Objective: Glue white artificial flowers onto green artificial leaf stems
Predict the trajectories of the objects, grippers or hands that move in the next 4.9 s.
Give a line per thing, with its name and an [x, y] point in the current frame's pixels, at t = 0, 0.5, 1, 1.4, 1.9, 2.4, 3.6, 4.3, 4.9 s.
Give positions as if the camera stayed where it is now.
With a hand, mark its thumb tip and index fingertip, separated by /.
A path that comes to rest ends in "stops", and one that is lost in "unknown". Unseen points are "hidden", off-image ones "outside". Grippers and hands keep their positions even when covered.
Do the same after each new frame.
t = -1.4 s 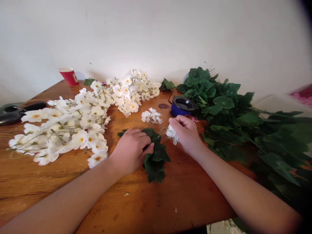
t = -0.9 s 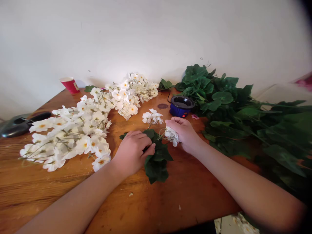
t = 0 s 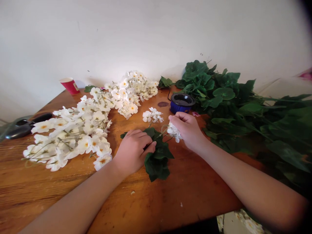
right hand: [170, 116]/[180, 125] [170, 117]/[179, 127] [171, 117]/[181, 127] [171, 117]/[181, 127] [173, 116]/[182, 126] [171, 117]/[180, 127] [163, 140]/[165, 139] [161, 144]/[170, 144] [162, 142]/[164, 140]

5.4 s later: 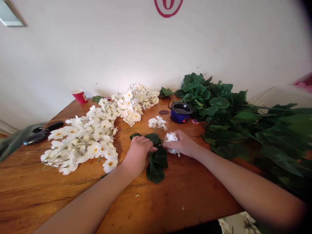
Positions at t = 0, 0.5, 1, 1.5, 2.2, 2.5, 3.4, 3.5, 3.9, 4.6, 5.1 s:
green artificial leaf stem: [157, 158] [157, 158] [154, 154] [148, 147] [153, 151] [154, 155] [151, 149] [152, 152] [155, 156] stops
white artificial flower sprig: [171, 139] [171, 139] [167, 128] [156, 119] [161, 126] [162, 124] [160, 127] [160, 127] [160, 127] [159, 128] [158, 128]
left hand: [155, 147]/[151, 155] [156, 147]/[151, 155] [155, 139]/[151, 149] [149, 133]/[145, 144] [148, 139]/[149, 144] [156, 144]/[154, 142] [142, 141]/[148, 136] [143, 144]/[150, 141] [155, 146]/[153, 145] [153, 142]/[152, 146] [153, 140]/[151, 145]
right hand: [163, 146]/[166, 147] [162, 145]/[165, 146] [172, 123]/[167, 128] [163, 137]/[165, 144] [162, 136]/[162, 141] [163, 134]/[162, 140] [162, 138]/[163, 144] [162, 138]/[163, 144] [164, 137]/[161, 142] [164, 141]/[156, 142] [159, 140]/[157, 142]

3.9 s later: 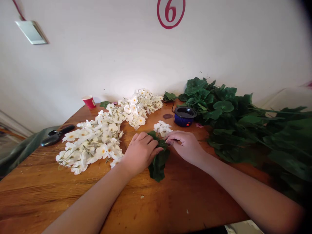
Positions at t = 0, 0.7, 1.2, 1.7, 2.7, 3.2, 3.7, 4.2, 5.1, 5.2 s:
green artificial leaf stem: [159, 158] [157, 160] [158, 159] [157, 157] [156, 161] [155, 164] [157, 165] [157, 166] [154, 159] [154, 159]
white artificial flower sprig: [164, 130] [163, 131] [162, 131] [165, 136] [164, 138] [161, 140] [162, 142] [161, 141] hidden hidden
white artificial flower sprig: hidden hidden hidden hidden hidden hidden [121, 115] [121, 99] [157, 126] [158, 127]
left hand: [159, 148]/[157, 148] [157, 145]/[156, 149] [157, 143]/[156, 148] [157, 141]/[155, 147] [158, 145]/[156, 151] [158, 148]/[157, 152] [159, 151]/[157, 154] [159, 152]/[158, 154] [155, 137]/[156, 144] [153, 137]/[154, 144]
right hand: [168, 140]/[165, 144] [168, 144]/[160, 145] [163, 143]/[161, 145] [177, 128]/[174, 127] outside outside [118, 126]/[112, 125] [124, 113]/[123, 106] [164, 131]/[157, 137] [165, 129]/[157, 135]

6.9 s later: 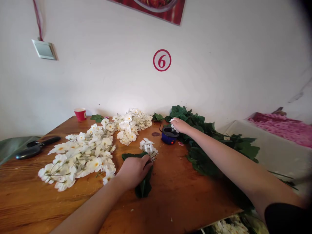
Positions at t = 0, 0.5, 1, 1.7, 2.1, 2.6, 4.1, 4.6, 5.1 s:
white artificial flower sprig: [174, 125] [171, 126] [175, 131] [167, 153] [168, 153] [169, 154] [167, 155] [164, 157] [163, 157]
left hand: [151, 163]/[148, 164] [151, 165]/[147, 166] [150, 163]/[145, 167] [151, 165]/[147, 169] [152, 165]/[148, 169] [152, 166]/[148, 169] [152, 163]/[150, 168] [150, 164]/[146, 170] [149, 165]/[146, 170]
right hand: [172, 122]/[173, 125] [169, 125]/[171, 128] [173, 125]/[173, 128] [165, 147]/[164, 149] [167, 146]/[166, 148] [167, 146]/[167, 149] [162, 160]/[160, 157] [160, 162]/[159, 160] [158, 161]/[159, 161]

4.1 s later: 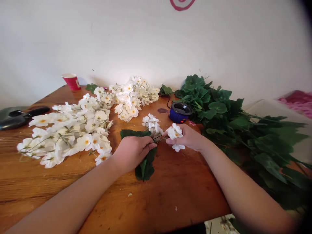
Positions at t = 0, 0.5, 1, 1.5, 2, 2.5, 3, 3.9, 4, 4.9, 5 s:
green artificial leaf stem: [146, 161] [144, 162] [144, 163] [145, 152] [142, 150] [148, 153] [154, 160] [139, 138] [139, 139] [152, 140] [151, 138]
white artificial flower sprig: [155, 127] [154, 129] [154, 129] [152, 121] [155, 110] [154, 116] [157, 121] [165, 121] [170, 125] [186, 117] [186, 116]
white artificial flower sprig: [175, 136] [170, 138] [170, 138] [166, 119] [160, 120] [159, 121] [166, 125] [150, 111] [153, 112] [175, 114] [175, 113]
left hand: [154, 145]/[151, 149] [151, 145]/[146, 151] [151, 145]/[146, 151] [150, 131]/[146, 139] [149, 129]/[146, 135] [151, 135]/[149, 131] [154, 144]/[153, 147] [140, 125]/[134, 126] [140, 129]/[138, 128] [148, 132]/[142, 136] [147, 132]/[142, 136]
right hand: [167, 142]/[165, 138] [164, 144]/[164, 141] [162, 143]/[163, 142] [174, 122]/[169, 127] [165, 130]/[158, 127] [160, 134]/[160, 129] [157, 131]/[156, 128] [156, 137]/[157, 126] [150, 141]/[147, 134] [158, 133]/[154, 133] [157, 134]/[153, 133]

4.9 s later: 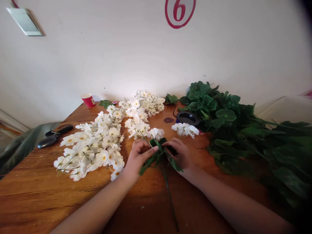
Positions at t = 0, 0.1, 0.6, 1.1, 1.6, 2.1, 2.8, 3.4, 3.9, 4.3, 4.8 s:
green artificial leaf stem: [160, 154] [159, 153] [160, 155] [160, 154] [159, 154] [158, 156] [155, 161] [154, 159] [157, 163] [156, 165] [149, 174]
white artificial flower sprig: [191, 131] [191, 130] [189, 132] [190, 132] [188, 131] [188, 130] [182, 132] [179, 135] [168, 138] [161, 141] [166, 150]
white artificial flower sprig: [180, 129] [180, 128] [178, 130] [179, 129] [176, 129] [176, 129] [171, 130] [167, 134] [158, 138] [151, 142] [154, 145]
white artificial flower sprig: hidden hidden hidden hidden hidden hidden hidden [128, 128] [126, 127] [127, 119] [161, 134]
left hand: [156, 148]/[151, 151] [155, 147]/[151, 151] [156, 149]/[154, 151] [157, 154]/[157, 147] [145, 141]/[148, 142] [135, 137]/[138, 138] [153, 149]/[150, 144] [149, 149]/[148, 149] [145, 152]/[148, 148] [141, 150]/[147, 144] [139, 152]/[148, 149]
right hand: [165, 147]/[162, 147] [164, 147]/[161, 146] [164, 148]/[160, 147] [165, 147]/[162, 145] [165, 148]/[161, 146] [164, 148]/[161, 146] [160, 152]/[156, 152] [160, 148]/[158, 146] [127, 131]/[131, 131] [134, 118]/[137, 122] [167, 126]/[169, 127]

